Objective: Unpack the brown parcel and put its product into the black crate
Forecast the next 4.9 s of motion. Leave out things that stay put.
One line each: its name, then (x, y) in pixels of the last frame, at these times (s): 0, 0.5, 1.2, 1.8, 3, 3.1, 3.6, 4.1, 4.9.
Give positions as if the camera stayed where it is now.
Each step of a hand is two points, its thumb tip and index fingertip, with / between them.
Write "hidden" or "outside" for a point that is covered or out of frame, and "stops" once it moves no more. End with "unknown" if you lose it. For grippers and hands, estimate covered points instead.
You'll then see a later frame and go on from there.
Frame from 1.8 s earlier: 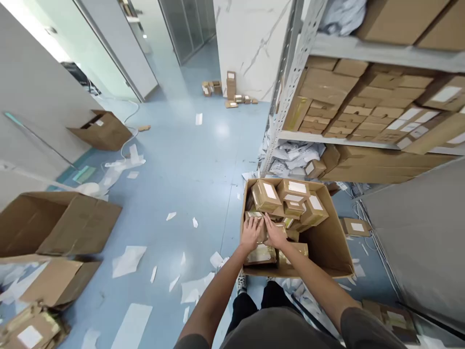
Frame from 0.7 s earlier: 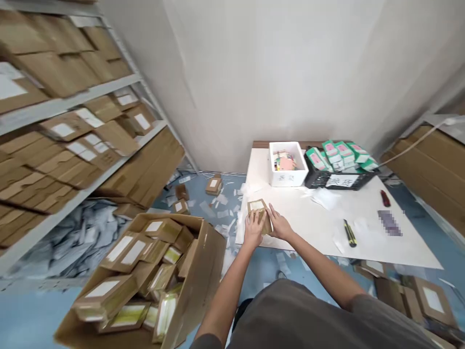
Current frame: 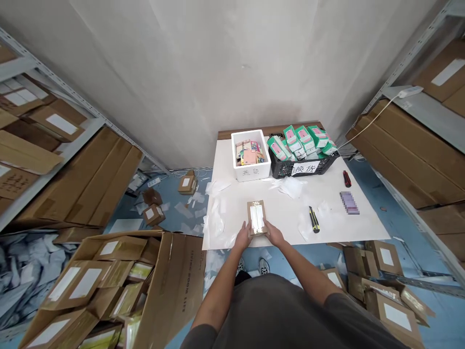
small brown cardboard parcel: (256, 217) (260, 206) (264, 204) (267, 202) (265, 208) stops
yellow and black utility knife: (314, 219) (314, 219) (314, 219) (314, 219) (314, 219) (314, 219) (312, 216) (306, 201) (267, 204)
left hand: (251, 237)/(251, 220) (257, 208)/(251, 198) (261, 207)/(257, 194) (261, 203)/(255, 194) (262, 219)/(258, 198) (260, 220)/(258, 197) (258, 219)/(256, 197) (265, 221)/(258, 198) (265, 222)/(260, 199)
right hand: (266, 234)/(262, 218) (268, 203)/(270, 196) (270, 204)/(270, 193) (275, 204)/(275, 193) (275, 208)/(273, 197) (282, 208)/(280, 197) (311, 218)/(312, 215) (305, 205)/(307, 202) (268, 208)/(265, 198)

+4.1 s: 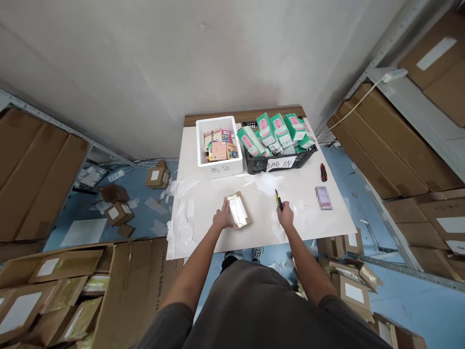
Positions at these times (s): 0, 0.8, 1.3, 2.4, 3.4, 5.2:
small brown cardboard parcel: (238, 210) (235, 211) (238, 213) (235, 221) stops
yellow and black utility knife: (280, 203) (237, 209) (246, 231) (259, 221) (260, 226) (256, 226)
left hand: (235, 228)/(229, 202) (235, 230)/(230, 203) (236, 230)/(232, 203) (243, 236)/(244, 223) (244, 236)/(244, 222) (240, 220)/(235, 211)
right hand: (279, 208)/(280, 203) (237, 214)/(236, 202) (250, 240)/(246, 232) (257, 218)/(255, 216) (256, 228)/(260, 232) (247, 224)/(254, 222)

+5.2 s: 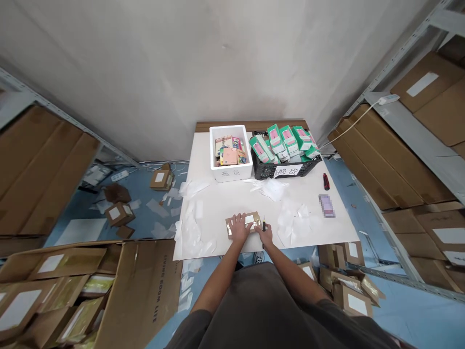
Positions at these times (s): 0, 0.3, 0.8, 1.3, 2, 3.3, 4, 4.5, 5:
small brown cardboard parcel: (243, 224) (247, 223) (246, 221) (242, 220) (243, 220) (245, 221) (241, 216) (236, 216) (229, 208)
yellow and black utility knife: (264, 229) (256, 206) (266, 222) (267, 227) (267, 234) (280, 229) (259, 215) (251, 223) (245, 217)
left hand: (249, 221)/(244, 213) (245, 236)/(245, 223) (249, 239)/(251, 228) (247, 235)/(249, 224) (247, 234)/(249, 222) (247, 220)/(246, 210) (236, 225)/(231, 214) (227, 221)/(228, 218) (226, 221)/(224, 218)
right hand: (255, 225)/(261, 224) (248, 207)/(255, 203) (257, 227)/(265, 222) (261, 221)/(262, 223) (258, 234)/(264, 239) (275, 229)/(277, 227) (252, 210)/(256, 212) (248, 216)/(248, 217) (240, 212)/(238, 211)

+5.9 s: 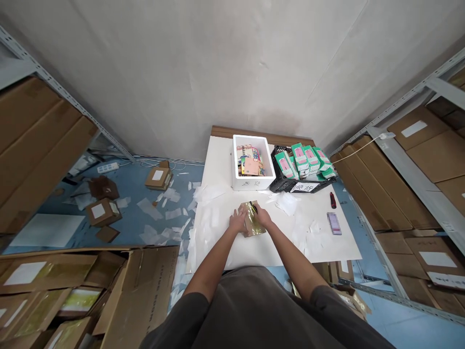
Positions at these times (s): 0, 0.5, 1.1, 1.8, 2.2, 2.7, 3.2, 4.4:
small brown cardboard parcel: (252, 219) (250, 218) (252, 218) (251, 219) (246, 224) stops
yellow and black utility knife: (257, 208) (253, 214) (261, 237) (269, 225) (266, 219) (269, 235) (272, 239) (267, 243)
left hand: (248, 236)/(248, 211) (248, 235)/(248, 209) (248, 235)/(247, 208) (249, 238)/(253, 218) (250, 237)/(253, 229) (249, 241)/(255, 227) (249, 242)/(255, 227) (253, 229)/(251, 216)
right hand: (253, 214)/(253, 205) (248, 221)/(250, 209) (262, 247)/(258, 237) (261, 226)/(271, 221) (259, 225)/(267, 214) (269, 238)/(269, 239) (265, 239)/(271, 245) (267, 247)/(267, 239)

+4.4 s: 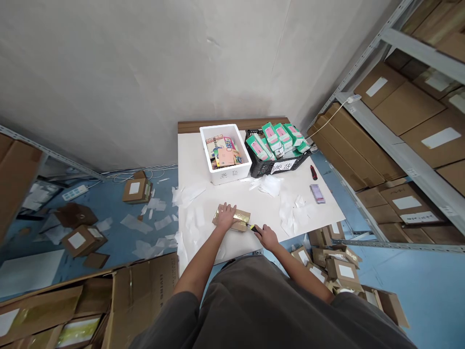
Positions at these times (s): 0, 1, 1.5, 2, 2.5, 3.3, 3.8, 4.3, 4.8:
small brown cardboard parcel: (232, 218) (235, 222) (244, 219) (236, 221) stops
yellow and black utility knife: (255, 229) (255, 224) (257, 221) (259, 217) (258, 221) (259, 227) (264, 231) (257, 230) (255, 228)
left hand: (239, 219)/(236, 206) (240, 219)/(234, 210) (241, 235)/(245, 218) (240, 236)/(244, 223) (240, 233)/(243, 220) (242, 234)/(243, 217) (240, 225)/(240, 209) (240, 221)/(239, 209) (241, 221)/(239, 210)
right hand: (255, 232)/(255, 225) (248, 224)/(254, 220) unknown

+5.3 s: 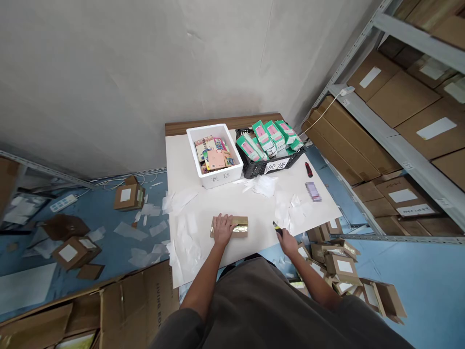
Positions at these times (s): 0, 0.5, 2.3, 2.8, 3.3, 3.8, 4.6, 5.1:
small brown cardboard parcel: (230, 227) (231, 226) (223, 222) (223, 222) (223, 221) (221, 220) (212, 224) (202, 223)
yellow and black utility knife: (278, 230) (272, 220) stops
green and white product box: hidden hidden (221, 224) (221, 224) (221, 224) (217, 224) (211, 223) (212, 217)
left hand: (235, 223)/(232, 215) (235, 223)/(230, 214) (219, 230)/(214, 222) (227, 243)/(218, 226) (227, 241)/(216, 224) (221, 241)/(219, 239) (217, 244)/(215, 244) (207, 244)/(206, 243)
right hand: (276, 232)/(278, 233) (274, 212)/(272, 218) unknown

